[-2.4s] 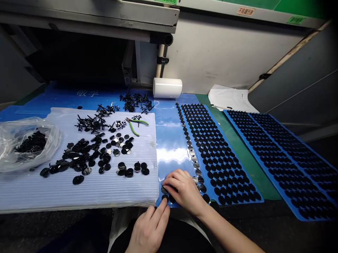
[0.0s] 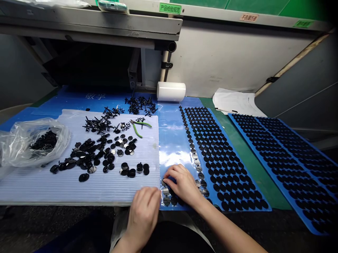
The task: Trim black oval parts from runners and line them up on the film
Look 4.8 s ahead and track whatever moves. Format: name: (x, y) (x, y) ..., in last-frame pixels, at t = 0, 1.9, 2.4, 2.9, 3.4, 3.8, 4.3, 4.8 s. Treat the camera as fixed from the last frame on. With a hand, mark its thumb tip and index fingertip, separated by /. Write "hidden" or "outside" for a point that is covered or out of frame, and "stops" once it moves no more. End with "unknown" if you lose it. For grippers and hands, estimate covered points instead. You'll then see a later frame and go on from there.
black oval part: hidden hidden hidden (161, 179) (171, 190) (180, 181) (179, 183) (181, 183)
left hand: (156, 196)/(161, 190) (157, 195)/(163, 187) (148, 170)/(151, 168) (155, 183)/(162, 179) (165, 198)/(173, 197) (151, 177)/(153, 167) (148, 170)/(150, 168) (166, 183)/(166, 181)
right hand: (165, 179)/(166, 179) (174, 189)/(171, 190) (172, 178)/(170, 180) (173, 178)/(171, 178) (174, 192)/(168, 188) (181, 180)/(178, 181) (180, 179)/(178, 180) (178, 181)/(175, 178)

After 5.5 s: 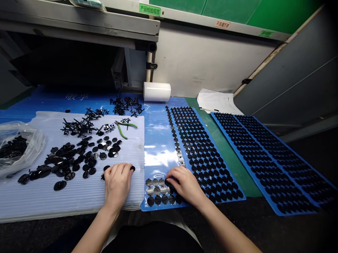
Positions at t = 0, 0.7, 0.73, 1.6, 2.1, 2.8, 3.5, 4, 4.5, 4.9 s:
black oval part: (167, 181) hidden hidden (177, 179) (177, 179) (177, 179) hidden hidden hidden hidden
black oval part: hidden (158, 182) (160, 182) (174, 181) (182, 180) (182, 180) hidden hidden hidden hidden
black oval part: hidden hidden hidden hidden (158, 191) (147, 192) (149, 171) (147, 173) stops
left hand: (131, 170)/(135, 167) (157, 181)/(157, 181) (158, 182)/(158, 182) (127, 175)/(130, 171) (156, 188)/(158, 180) (146, 194)/(146, 192) (141, 194)/(150, 183) (145, 197)/(151, 192) (146, 197)/(152, 192) (124, 184)/(127, 176)
right hand: (169, 178)/(168, 180) (166, 182)/(164, 180) (165, 184)/(164, 180) (175, 178)/(174, 179) (181, 176)/(176, 175) (150, 195)/(149, 193) (150, 169)/(149, 169) (149, 170)/(149, 171) (149, 171)/(149, 171) (150, 170)/(148, 169)

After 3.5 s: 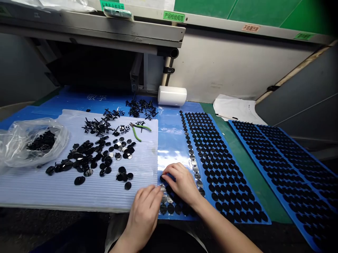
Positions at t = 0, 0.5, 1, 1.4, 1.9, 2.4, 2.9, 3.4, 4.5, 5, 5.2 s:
black oval part: (128, 186) (128, 186) (128, 186) hidden hidden hidden hidden hidden (159, 189) (174, 178) (174, 181)
left hand: (155, 201)/(165, 191) (159, 205)/(166, 200) (160, 205)/(166, 200) (138, 188)/(142, 180) (138, 173)/(141, 173) (146, 181)/(148, 178) (133, 186)/(134, 184) (155, 190)/(164, 183) (168, 192)/(164, 180) (143, 180)/(137, 165) (129, 176)/(127, 167)
right hand: (165, 176)/(163, 176) (163, 177)/(163, 177) (163, 177)/(163, 178) (164, 177)/(162, 175) (160, 176)/(157, 174) (170, 176)/(169, 177) (170, 178)/(168, 179) (170, 177)/(168, 178) (166, 190)/(159, 189) (177, 178)/(174, 178) (178, 177)/(176, 177)

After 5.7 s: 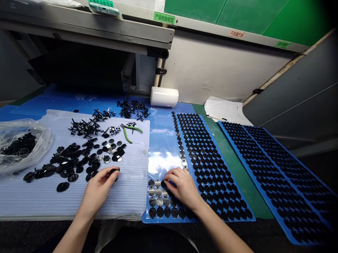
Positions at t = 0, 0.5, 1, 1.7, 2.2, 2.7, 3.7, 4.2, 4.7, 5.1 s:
black oval part: (114, 172) (147, 177) (157, 180) (166, 176) (170, 183) stops
black oval part: hidden hidden hidden hidden hidden (161, 191) (177, 184) (179, 184) stops
black oval part: hidden hidden hidden hidden hidden hidden hidden (174, 194) (176, 200) (182, 194)
left hand: (117, 173)/(118, 168) (145, 173)/(149, 172) (156, 176)/(159, 180) (164, 175)/(167, 183) (153, 180)/(157, 184) (165, 191)/(166, 192) (169, 197)/(171, 196) (175, 192)/(172, 194) (177, 194)/(178, 197) (183, 189)/(181, 189)
right hand: (167, 180)/(164, 180) (162, 178)/(159, 174) (163, 181)/(161, 179) (170, 177)/(168, 174) (171, 181)/(169, 181) (173, 182)/(170, 177) (179, 181)/(177, 181) (180, 194)/(175, 191) (183, 201)/(175, 198) (187, 191)/(185, 195)

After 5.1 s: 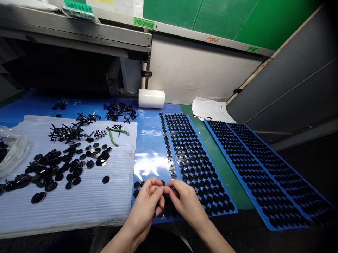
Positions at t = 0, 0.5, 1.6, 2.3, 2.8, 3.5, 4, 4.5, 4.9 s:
black oval part: (164, 193) (163, 183) (169, 182) hidden hidden hidden hidden hidden hidden
black oval part: hidden (157, 197) hidden hidden (132, 188) (136, 175) stops
black oval part: (106, 179) (106, 179) (106, 179) (106, 179) (106, 179) (106, 181) (129, 183) (134, 174) (142, 174)
left hand: (163, 187)/(162, 187) (160, 193)/(161, 181) (152, 194)/(152, 202) (129, 179)/(141, 174) (124, 183)/(129, 178) (106, 184)/(107, 183) (128, 178)/(125, 182) (122, 171)/(124, 172) (100, 160)/(100, 158)
right hand: (169, 189)/(168, 194) (170, 191)/(162, 188) (170, 180)/(169, 182) (143, 204)/(135, 204) (138, 183)/(133, 182) (136, 171)/(135, 173) (137, 172)/(135, 173) (138, 172)/(135, 173) (143, 170)/(141, 171)

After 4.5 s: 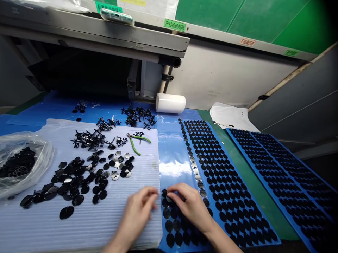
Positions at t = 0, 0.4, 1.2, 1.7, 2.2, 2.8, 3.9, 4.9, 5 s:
black oval part: (165, 193) (172, 192) (172, 193) (172, 193) (172, 193) (172, 193) hidden hidden hidden
black oval part: hidden (125, 172) (161, 194) (177, 188) (178, 193) (179, 193) hidden hidden hidden
black oval part: hidden hidden hidden hidden (133, 162) (168, 196) (164, 184) hidden hidden
black oval part: hidden hidden hidden hidden hidden hidden (134, 169) (161, 184) (163, 183)
left hand: (154, 191)/(155, 191) (127, 175)/(126, 171) (162, 192)/(159, 192) (143, 178)/(141, 170) (135, 172)/(134, 168) (167, 194)/(169, 193) (134, 172)/(134, 171) (162, 188)/(163, 185) (164, 188)/(163, 181)
right hand: (171, 193)/(167, 193) (174, 188)/(171, 189) (174, 190)/(170, 189) (179, 188)/(175, 188) (180, 190)/(178, 191) (180, 190)/(176, 187) (167, 182)/(165, 182) (164, 184)/(161, 183) (166, 183)/(165, 184)

